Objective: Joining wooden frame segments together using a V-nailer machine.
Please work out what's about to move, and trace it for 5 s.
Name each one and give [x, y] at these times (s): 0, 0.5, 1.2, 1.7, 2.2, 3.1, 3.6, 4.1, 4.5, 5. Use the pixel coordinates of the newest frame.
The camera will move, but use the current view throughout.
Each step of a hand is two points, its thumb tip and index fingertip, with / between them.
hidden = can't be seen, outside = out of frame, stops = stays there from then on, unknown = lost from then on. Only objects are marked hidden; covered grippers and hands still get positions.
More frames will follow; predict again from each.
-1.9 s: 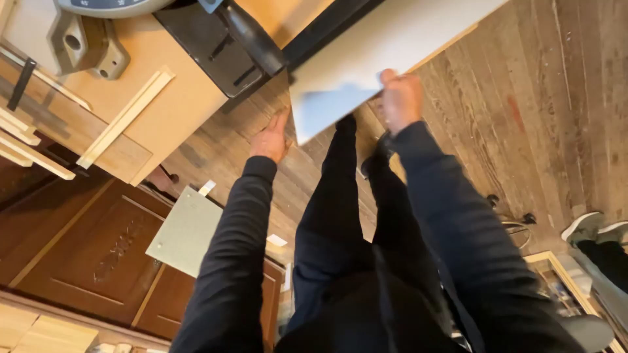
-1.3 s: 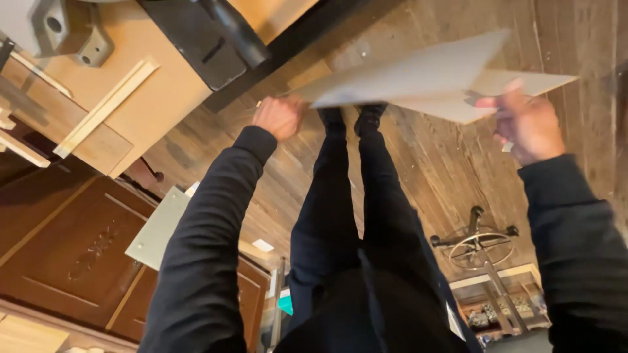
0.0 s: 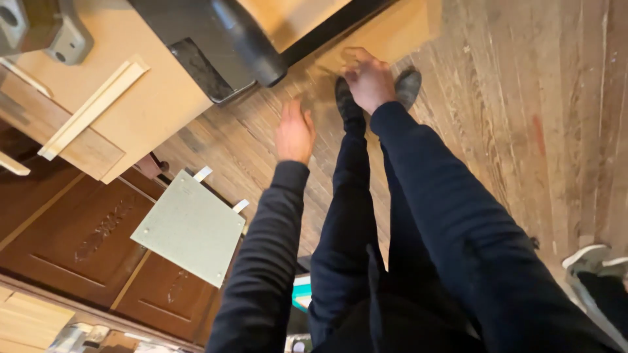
large thin white-faced board: [319, 58] [298, 80] [298, 80] [298, 80] hidden hidden hidden hidden hidden hidden
short pale wooden frame strip: [93, 108] [93, 108] [93, 108] [93, 108] [93, 108] [63, 66] outside outside outside outside
left hand: [309, 114]/[301, 103] [312, 173]/[305, 162] [308, 248]/[310, 252] [280, 271]/[283, 280] [176, 246]/[180, 245] outside/[7, 193] outside outside outside outside
right hand: [349, 68]/[347, 54] [477, 170]/[465, 167] [439, 183]/[435, 181] [306, 200]/[311, 195] [173, 115]/[176, 110] [125, 24]/[131, 19] outside outside outside outside

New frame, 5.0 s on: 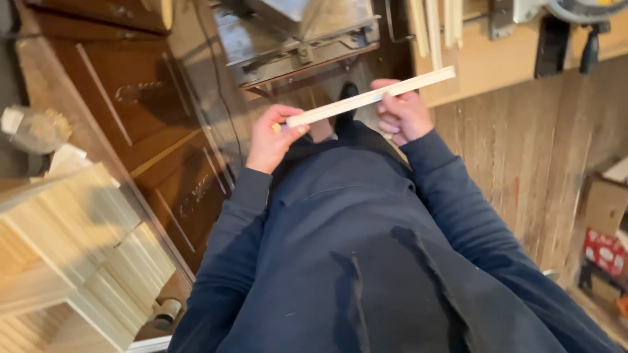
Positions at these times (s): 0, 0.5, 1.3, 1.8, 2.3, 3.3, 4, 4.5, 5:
short pale wooden frame strip: [371, 97] [478, 75] [563, 47] stops
medium pale wooden frame strip: [434, 31] [434, 31] [475, 10] [495, 5] [495, 23] [452, 97] [431, 91] [430, 94] [452, 88]
long pale wooden moulding strip: hidden hidden hidden hidden hidden [561, 81] [596, 75] [589, 72] [590, 73]
small pale stick-shaped marking tool: hidden [299, 118] [357, 102] hidden hidden hidden hidden hidden hidden
left hand: [302, 125]/[300, 111] [312, 117]/[311, 111] [363, 101]/[361, 98] [463, 68]/[455, 74] [454, 87]/[433, 104] [449, 118]/[443, 103] [432, 122]/[426, 104] [431, 119]/[424, 102] [436, 118]/[433, 105]
right hand: [388, 94]/[378, 86] [478, 71]/[467, 87] [446, 71]/[443, 68] [601, 76]/[621, 75] unknown

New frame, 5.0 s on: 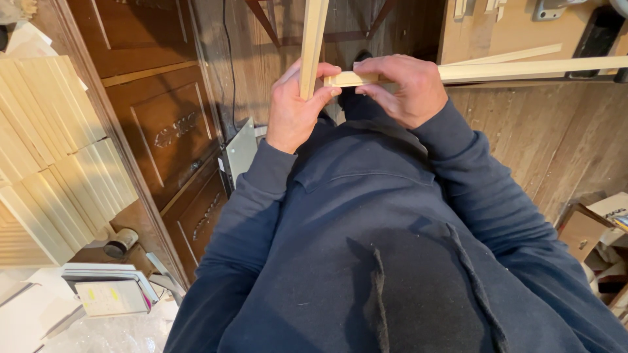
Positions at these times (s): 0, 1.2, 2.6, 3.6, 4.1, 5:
medium pale wooden frame strip: [313, 41] [447, 28] hidden outside stops
long pale wooden moulding strip: [491, 71] [517, 58] [594, 37] outside outside outside
left hand: [335, 88]/[333, 72] [353, 79]/[355, 68] [361, 79]/[363, 72] outside outside outside
right hand: [360, 91]/[360, 66] [441, 41]/[431, 33] unknown

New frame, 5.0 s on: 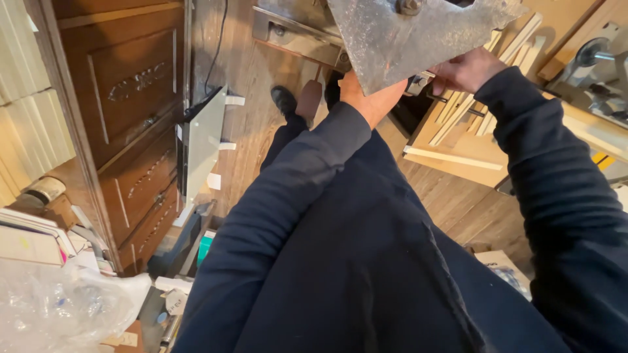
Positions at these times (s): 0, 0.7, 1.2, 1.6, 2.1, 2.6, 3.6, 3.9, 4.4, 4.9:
left hand: [392, 55]/[403, 51] [380, 48]/[389, 39] [385, 66]/[388, 59] [382, 63]/[387, 58] [372, 53]/[376, 48] [382, 50]/[398, 42] [392, 57]/[401, 37] [395, 56]/[403, 36] [397, 60]/[398, 43] [401, 58]/[400, 50]
right hand: [435, 66]/[429, 71] [427, 59]/[429, 70] [425, 57]/[439, 82] [429, 58]/[438, 80] [432, 61]/[437, 83] [433, 63]/[443, 84] [430, 56]/[435, 80] [430, 56]/[435, 80] [429, 56]/[440, 80] [428, 54]/[441, 75]

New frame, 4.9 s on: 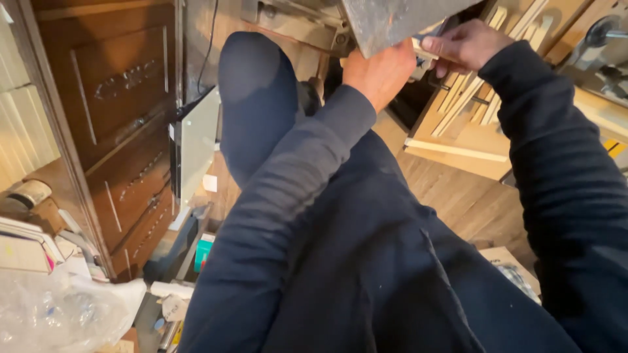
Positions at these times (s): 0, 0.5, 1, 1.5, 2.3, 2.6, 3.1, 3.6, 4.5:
long pale wooden moulding strip: [425, 51] [426, 54] [428, 56] [427, 55] [421, 44] [420, 43] [500, 140] [437, 156] [371, 10]
left hand: [395, 45]/[394, 37] [394, 49]/[392, 33] [396, 51]/[395, 43] [395, 49]/[394, 33] [390, 42]/[389, 23] [390, 43]/[387, 32] [217, 75]/[219, 71] [238, 169]/[246, 153] outside
right hand: [424, 40]/[438, 63] [427, 40]/[445, 68] [430, 43]/[446, 70] [428, 40]/[442, 62] [422, 35]/[433, 57] [430, 49]/[442, 70] [408, 115]/[416, 139] [296, 146]/[325, 157] [439, 55]/[462, 56]

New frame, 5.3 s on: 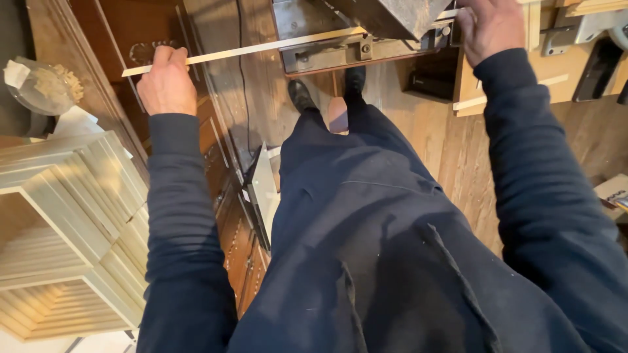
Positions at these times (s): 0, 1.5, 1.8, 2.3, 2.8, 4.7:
medium pale wooden frame strip: hidden [572, 48] [578, 37] [513, 133] [390, 138] hidden
long pale wooden moulding strip: [339, 34] [336, 27] [336, 27] [336, 27] [368, 23] [340, 8]
small pale stick-shaped marking tool: hidden [354, 166] [363, 176] [250, 135] [247, 99] hidden
left hand: [178, 64]/[184, 54] [357, 142]/[362, 137] [356, 132]/[363, 139] [221, 103]/[215, 87] [210, 68]/[204, 52] [150, 83]/[144, 89]
right hand: [468, 18]/[465, 14] [511, 63]/[512, 60] [504, 67]/[507, 59] [505, 171]/[508, 163] [440, 165]/[429, 164] [273, 64]/[268, 59]

